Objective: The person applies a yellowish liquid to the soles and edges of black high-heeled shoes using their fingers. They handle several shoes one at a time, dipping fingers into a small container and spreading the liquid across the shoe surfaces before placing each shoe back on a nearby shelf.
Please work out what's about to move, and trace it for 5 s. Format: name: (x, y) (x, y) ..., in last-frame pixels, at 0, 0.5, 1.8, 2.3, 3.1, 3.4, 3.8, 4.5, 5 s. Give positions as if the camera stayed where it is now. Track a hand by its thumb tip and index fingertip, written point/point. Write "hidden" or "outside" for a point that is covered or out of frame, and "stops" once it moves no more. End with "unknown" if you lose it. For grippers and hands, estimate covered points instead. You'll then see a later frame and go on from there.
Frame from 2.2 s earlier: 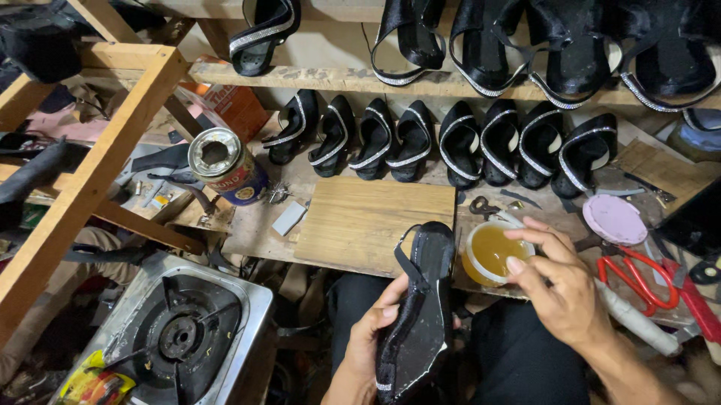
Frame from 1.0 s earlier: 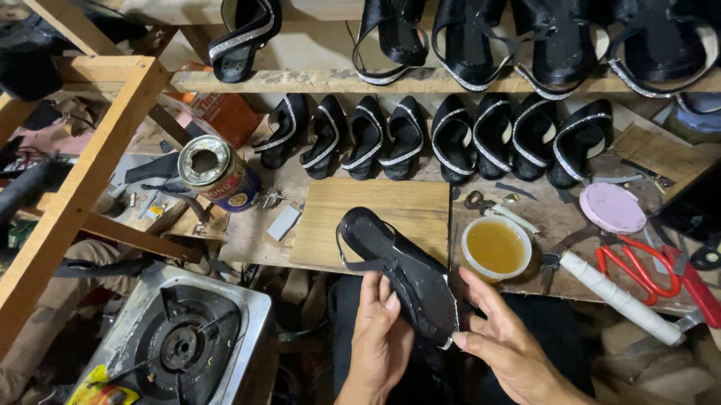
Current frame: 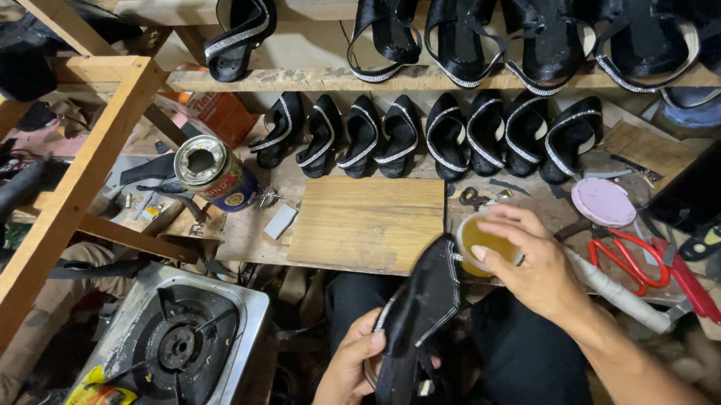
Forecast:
black slingback shoe with rhinestone strap: (419, 321) (399, 298) (422, 290) (410, 282) (426, 277) (427, 283) (410, 291) (417, 308) (423, 312)
left hand: (381, 335)/(413, 316) (373, 303)/(393, 292) (398, 291)/(414, 286) (378, 287)/(403, 275) (398, 287)/(415, 280) (400, 289)/(417, 283) (373, 294)/(402, 280) (381, 321)/(405, 301) (392, 316)/(412, 303)
right hand: (479, 254)/(482, 225) (493, 262)/(503, 273) (436, 370)/(418, 339) (471, 284)/(474, 261) (429, 366)/(412, 325) (433, 366)/(415, 338) (477, 305)/(469, 286) (490, 301)/(469, 279) (451, 331)/(432, 300)

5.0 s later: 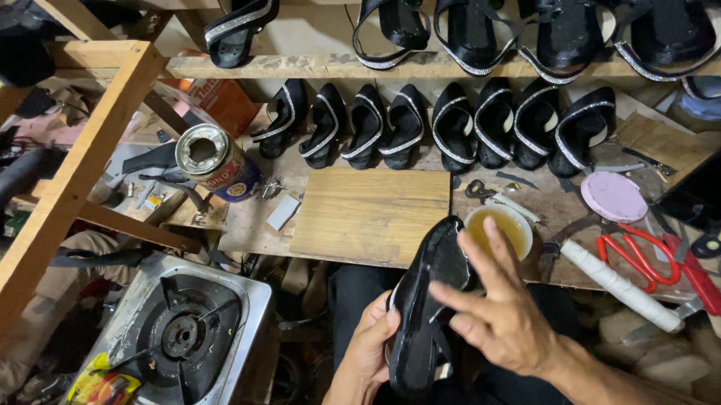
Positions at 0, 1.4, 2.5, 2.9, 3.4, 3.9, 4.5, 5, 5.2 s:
black slingback shoe with rhinestone strap: (426, 306) (411, 306) (436, 318) (432, 320) (443, 323) (443, 289) (336, 178) outside (322, 16)
left hand: (395, 310)/(415, 297) (380, 331)/(401, 313) (403, 347)/(427, 325) (400, 344)/(427, 323) (394, 335)/(410, 329) (379, 353)/(379, 314) (311, 272)/(294, 237) (288, 50)/(274, 23) (307, 32)/(291, 14)
right hand: (455, 325)/(435, 294) (472, 257)/(477, 233) (453, 328)/(433, 281) (466, 339)/(435, 310) (494, 273)/(481, 209) (500, 249)/(501, 183) (513, 231)/(502, 177) (478, 295)/(466, 252) (470, 299)/(462, 257)

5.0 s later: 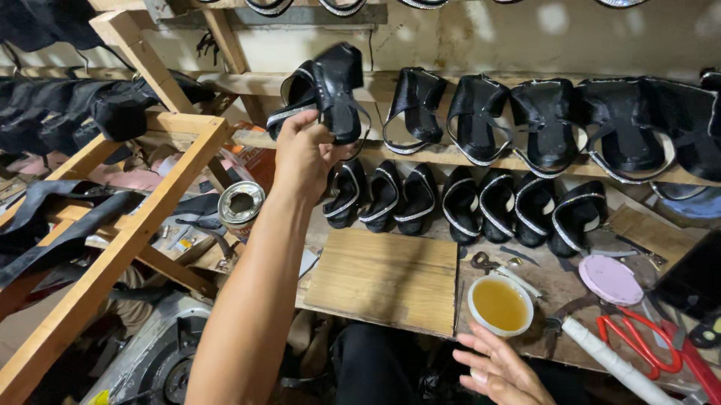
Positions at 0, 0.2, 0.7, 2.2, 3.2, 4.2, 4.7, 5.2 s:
black slingback shoe with rhinestone strap: (338, 96) (359, 110) (365, 107) (359, 113) stops
black slingback shoe with rhinestone strap: (293, 99) (293, 99) (293, 99) (231, 93) (373, 297) (397, 347) (411, 368) (420, 377)
left hand: (328, 131)/(319, 111) (344, 120)/(333, 105) (348, 113)/(342, 100) (183, 105)/(183, 89) (390, 341)/(366, 331) (386, 352)/(371, 296) (378, 343)/(394, 310) (391, 341)/(404, 316)
right hand: (483, 368)/(472, 322) (475, 372)/(467, 327) (449, 381)/(444, 332) (434, 373)/(426, 355) (408, 329)/(432, 272) (467, 364)/(472, 328) (480, 332)/(495, 298) (503, 323)/(516, 326)

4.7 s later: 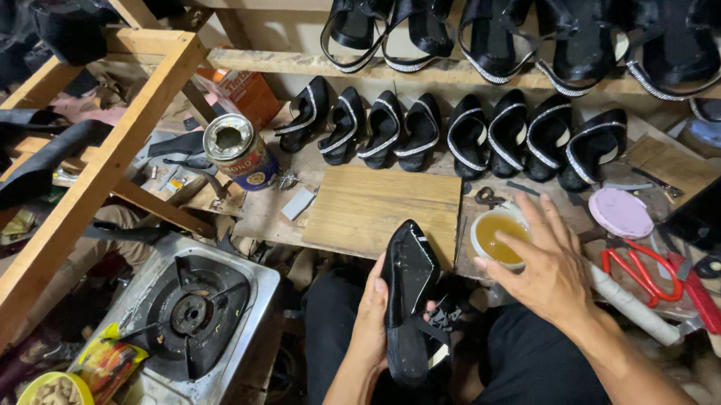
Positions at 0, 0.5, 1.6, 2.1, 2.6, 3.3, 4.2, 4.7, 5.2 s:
black slingback shoe with rhinestone strap: (410, 301) (419, 309) (448, 322) (410, 312) (414, 315) (436, 331) (425, 321) (436, 321) (437, 325)
left hand: (378, 279)/(393, 248) (390, 277)/(404, 253) (424, 291)/(439, 269) (380, 283)/(401, 260) (385, 290)/(411, 256) (413, 300)/(442, 274) (403, 320)/(419, 270) (412, 319)/(434, 271) (420, 327)/(438, 274)
right hand: (480, 267)/(497, 234) (503, 259)/(516, 261) (469, 334)/(445, 309) (481, 270)/(493, 234) (499, 279)/(497, 282) (451, 346)/(432, 322) (502, 283)/(495, 280) (448, 335)/(433, 285) (450, 330)/(433, 307)

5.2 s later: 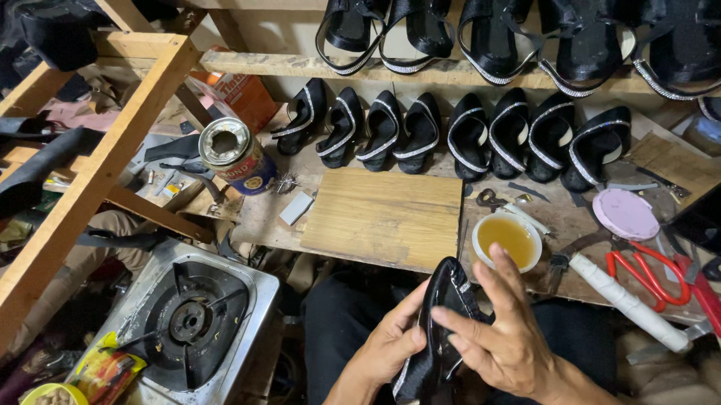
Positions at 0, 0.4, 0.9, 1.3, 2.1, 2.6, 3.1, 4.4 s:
black slingback shoe with rhinestone strap: (439, 332) (442, 339) (434, 334) (419, 324) (434, 329) (441, 336) (410, 304) (414, 318)
left hand: (422, 334)/(440, 279) (429, 347)/(442, 286) (418, 334)/(434, 282) (390, 292)/(420, 268) (411, 281)/(438, 267) (426, 298)/(449, 279) (377, 283)/(398, 255) (396, 314)/(405, 315)
right hand: (453, 337)/(436, 314) (473, 305)/(462, 278) (464, 308)/(455, 285) (490, 271)/(505, 244) (443, 374)/(428, 346) (457, 347)/(444, 320) (480, 341)/(475, 308) (496, 269)/(509, 242)

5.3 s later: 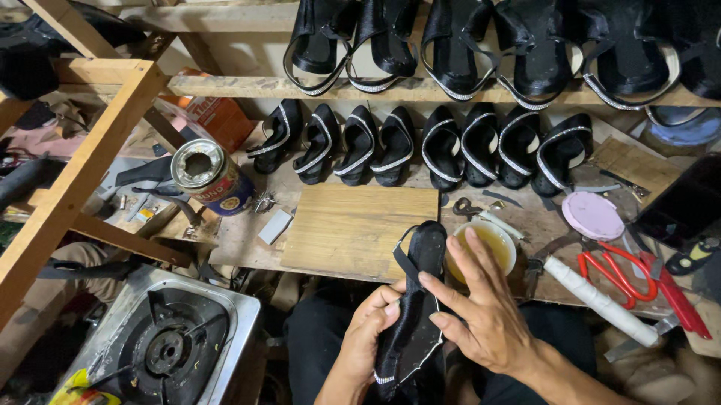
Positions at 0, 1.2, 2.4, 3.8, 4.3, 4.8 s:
black slingback shoe with rhinestone strap: (413, 309) (415, 325) (422, 330) (405, 307) (414, 309) (412, 310)
left hand: (395, 306)/(401, 310) (401, 314)/(400, 322) (404, 324)/(406, 329) (388, 303)/(402, 295) (394, 301)/(401, 302) (390, 292)/(401, 295)
right hand: (435, 315)/(424, 276) (444, 317)/(430, 295) (446, 327)/(425, 308) (440, 357)/(422, 319) (430, 352)/(409, 321) (421, 363)/(402, 336)

